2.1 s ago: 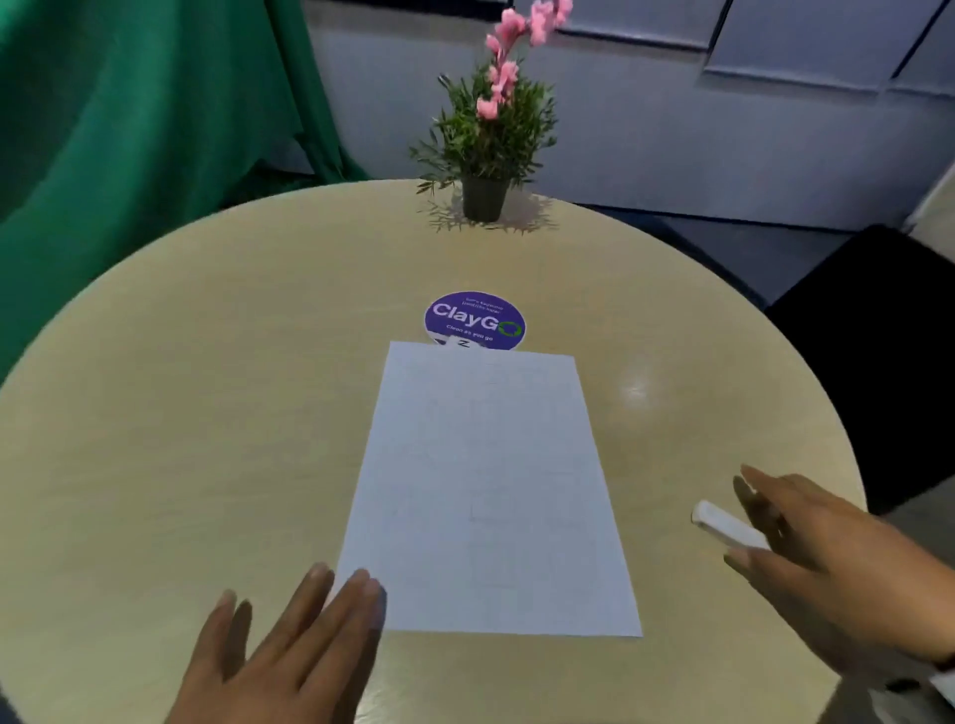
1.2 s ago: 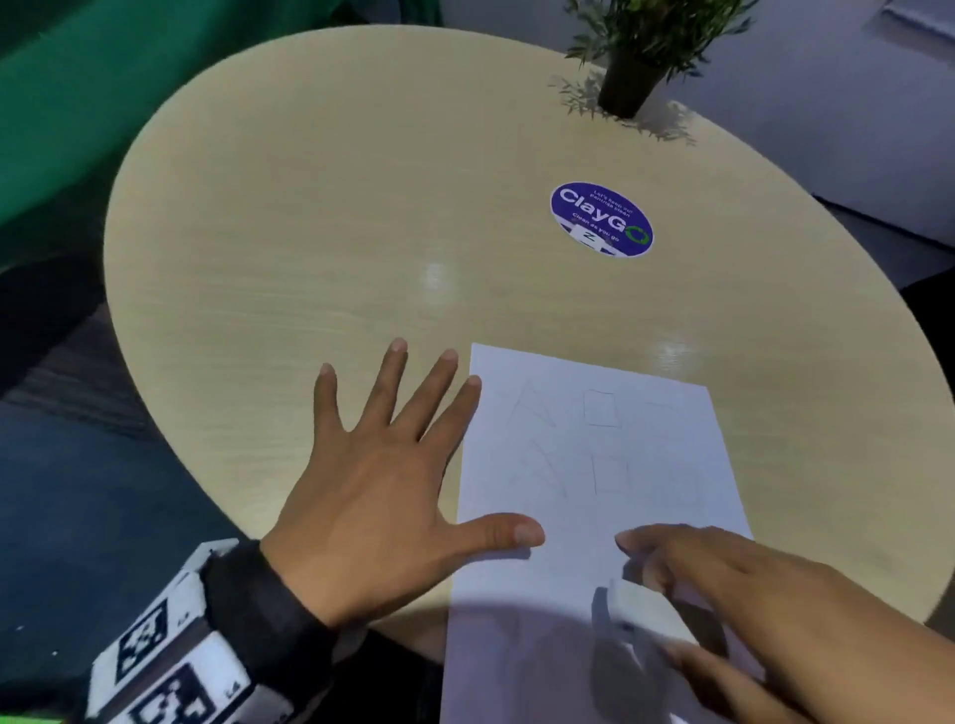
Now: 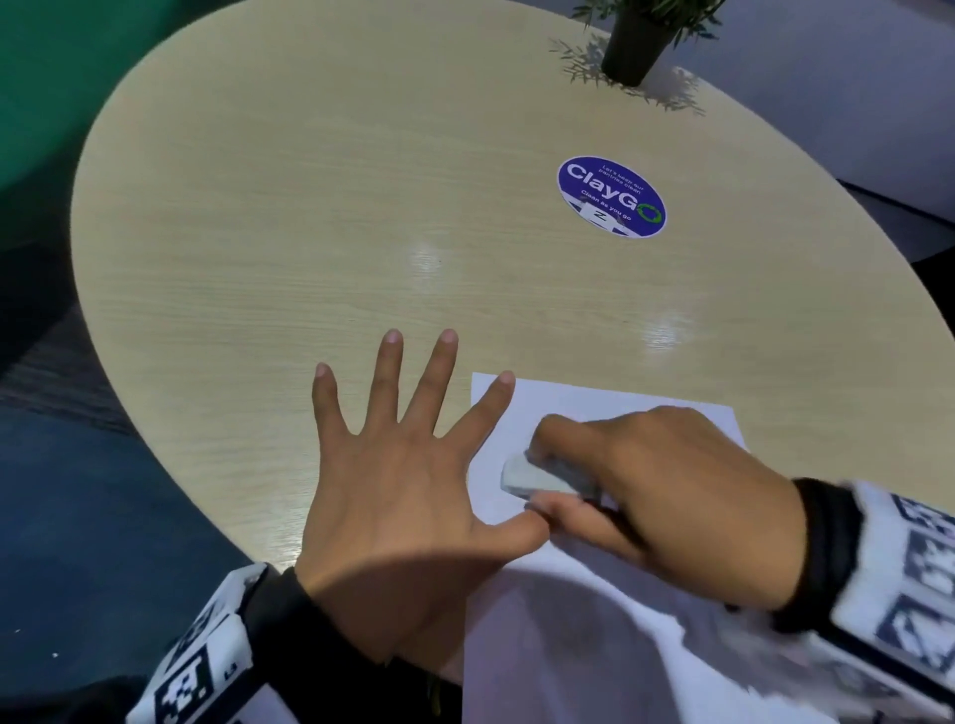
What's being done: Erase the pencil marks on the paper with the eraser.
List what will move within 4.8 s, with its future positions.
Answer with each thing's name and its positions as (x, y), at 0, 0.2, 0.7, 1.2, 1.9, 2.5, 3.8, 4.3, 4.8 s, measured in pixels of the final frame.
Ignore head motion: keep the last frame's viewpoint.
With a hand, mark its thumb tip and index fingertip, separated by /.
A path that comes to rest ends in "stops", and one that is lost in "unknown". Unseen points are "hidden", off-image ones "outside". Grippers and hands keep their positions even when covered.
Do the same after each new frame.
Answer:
white eraser: (546, 478) (557, 467) (545, 476) (542, 431) (544, 403) (543, 465) (568, 458) (571, 487) (581, 483)
left hand: (556, 507)/(501, 390) (561, 504)/(499, 389) (555, 503)/(499, 390) (562, 501)/(499, 386) (562, 505)/(495, 386) (556, 501)/(494, 389) (558, 504)/(492, 388) (562, 503)/(495, 379) (566, 506)/(499, 369)
right hand: (537, 484)/(561, 461) (549, 482)/(567, 459) (538, 478)/(554, 456) (515, 447)/(525, 421) (514, 429)/(520, 404) (521, 465)/(536, 442) (547, 462)/(568, 447) (553, 481)/(568, 465) (567, 478)/(581, 470)

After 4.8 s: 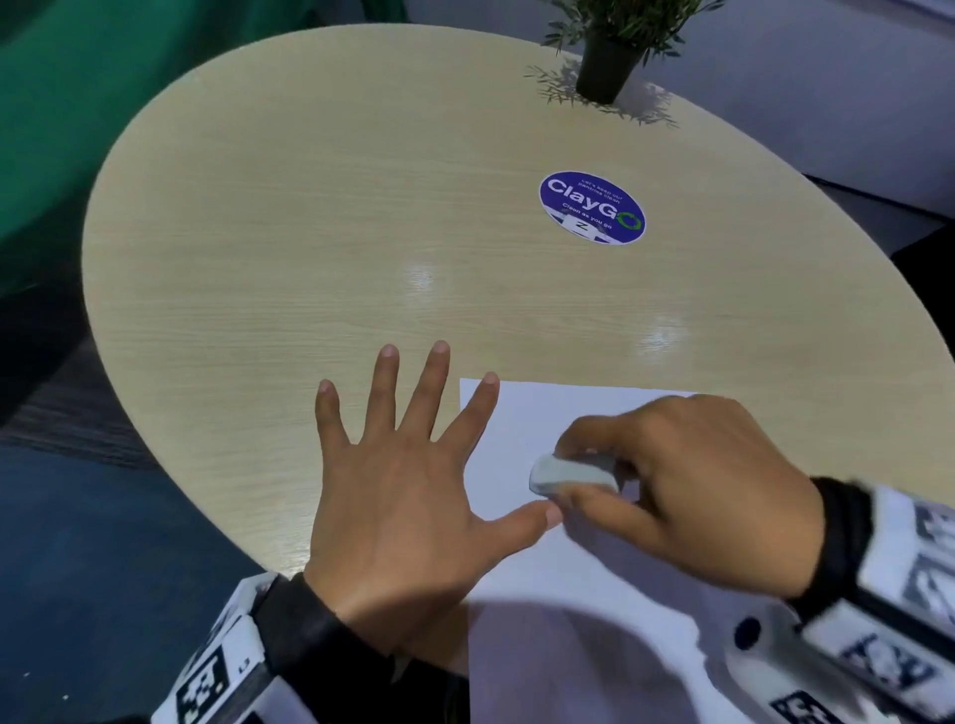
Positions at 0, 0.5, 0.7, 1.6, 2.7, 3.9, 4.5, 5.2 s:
white eraser: (575, 476) (596, 455) (593, 477) (655, 623) (582, 444) (591, 434) (596, 423) (610, 441)
white sheet of paper with pencil marks: (618, 585) (619, 588) (619, 591) (606, 593) (586, 578) (583, 588) stops
left hand: (562, 500)/(492, 375) (565, 498)/(492, 368) (565, 499)/(494, 362) (620, 528)/(549, 371) (595, 508)/(525, 407) (602, 515)/(527, 406) (599, 523)/(527, 414) (598, 522)/(527, 412)
right hand: (560, 471)/(575, 465) (576, 467)/(587, 466) (579, 480)/(592, 480) (671, 658)/(609, 592) (569, 445)/(577, 429) (570, 446)/(582, 435) (575, 445)/(590, 428) (592, 455)/(609, 450)

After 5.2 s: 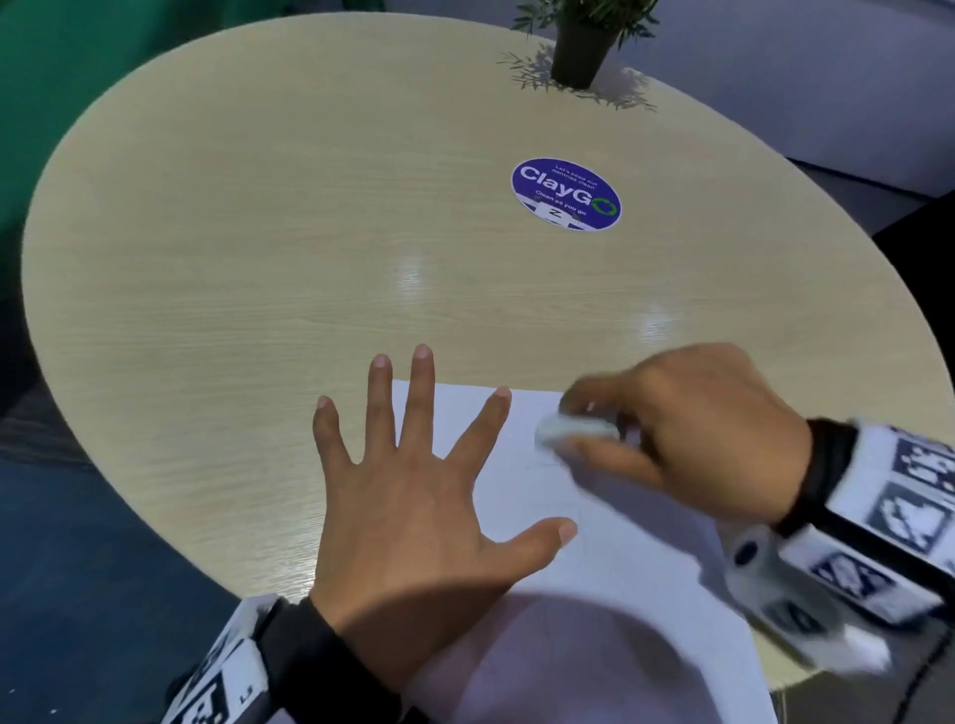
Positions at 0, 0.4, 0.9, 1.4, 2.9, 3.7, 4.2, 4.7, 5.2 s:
white eraser: (577, 433) (560, 473) (575, 464) (591, 440) (605, 480) (597, 462) (604, 435) (597, 415) (568, 415)
right hand: (558, 447)/(579, 441) (545, 464)/(567, 454) (559, 454)/(585, 451) (559, 452)/(589, 449) (593, 481)/(624, 482) (574, 463)/(600, 462) (578, 448)/(600, 448) (563, 432)/(586, 419) (539, 437)/(560, 425)

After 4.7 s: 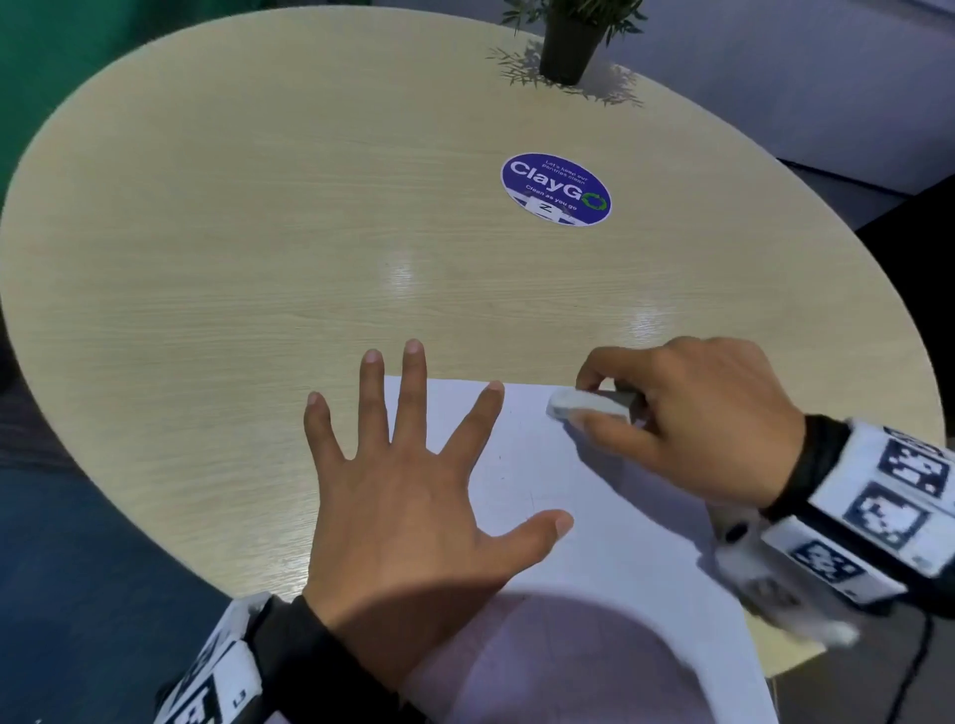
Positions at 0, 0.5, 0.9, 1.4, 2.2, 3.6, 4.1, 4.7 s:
white eraser: (589, 406) (561, 407) (547, 435) (645, 442) (677, 605) (644, 417) (645, 409) (651, 432)
white sheet of paper with pencil marks: (545, 581) (543, 579) (543, 582) (542, 593) (525, 541) (519, 523) stops
left hand: (563, 506)/(488, 402) (561, 507)/(488, 404) (561, 505)/(488, 402) (590, 533)/(497, 352) (604, 512)/(584, 374) (601, 521)/(587, 372) stops
right hand: (557, 424)/(578, 411) (532, 429)/(552, 417) (531, 439)/(543, 426) (629, 446)/(621, 430) (670, 643)/(639, 583) (626, 432)/(629, 413) (635, 425)/(617, 403) (632, 438)/(642, 421)

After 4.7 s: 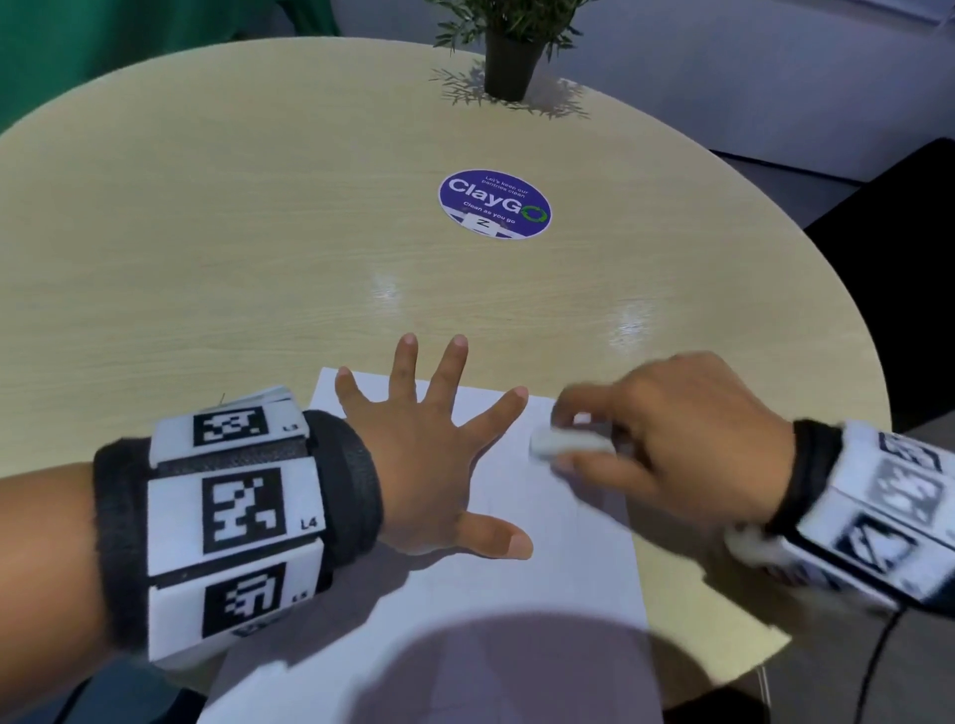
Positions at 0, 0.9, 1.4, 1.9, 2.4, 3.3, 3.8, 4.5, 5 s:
white eraser: (571, 445) (572, 422) (584, 426) (596, 428) (608, 435) (602, 475) (622, 447) (616, 464) (601, 456)
left hand: (527, 544)/(520, 389) (527, 543)/(521, 389) (529, 546)/(523, 388) (529, 549)/(524, 390) (529, 551)/(525, 392) (529, 551)/(527, 390) (536, 534)/(528, 379) (555, 586)/(558, 392) (555, 580)/(558, 390)
right hand: (549, 453)/(567, 434) (545, 436)/(571, 426) (560, 439)/(582, 429) (570, 448)/(592, 436) (586, 451)/(611, 447) (585, 477)/(609, 472) (608, 440)/(620, 441) (597, 486)/(623, 472) (582, 468)/(597, 462)

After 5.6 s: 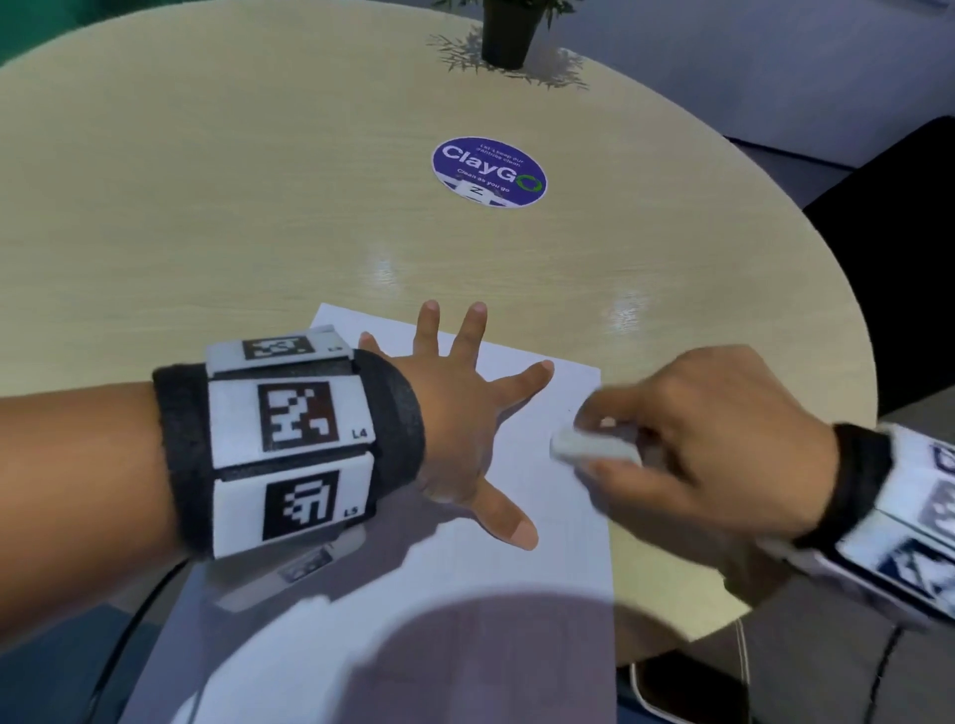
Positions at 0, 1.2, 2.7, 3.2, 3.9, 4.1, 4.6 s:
white eraser: (595, 448) (576, 433) (559, 463) (513, 419) (522, 422) (494, 488) (492, 491)
white sheet of paper with pencil marks: (412, 517) (408, 522) (436, 515) (435, 512) (431, 512) (429, 517) (429, 524)
left hand: (537, 540)/(548, 358) (531, 553)/(555, 362) (515, 552)/(520, 348) (418, 550)/(471, 359) (420, 551)/(471, 359) (417, 557)/(471, 362) (420, 557)/(476, 367)
right hand: (585, 477)/(600, 456) (553, 451)/(575, 447) (548, 465)/(541, 448) (486, 448)/(517, 431) (501, 456)/(523, 437) (481, 489)/(507, 472) (477, 493)/(507, 475)

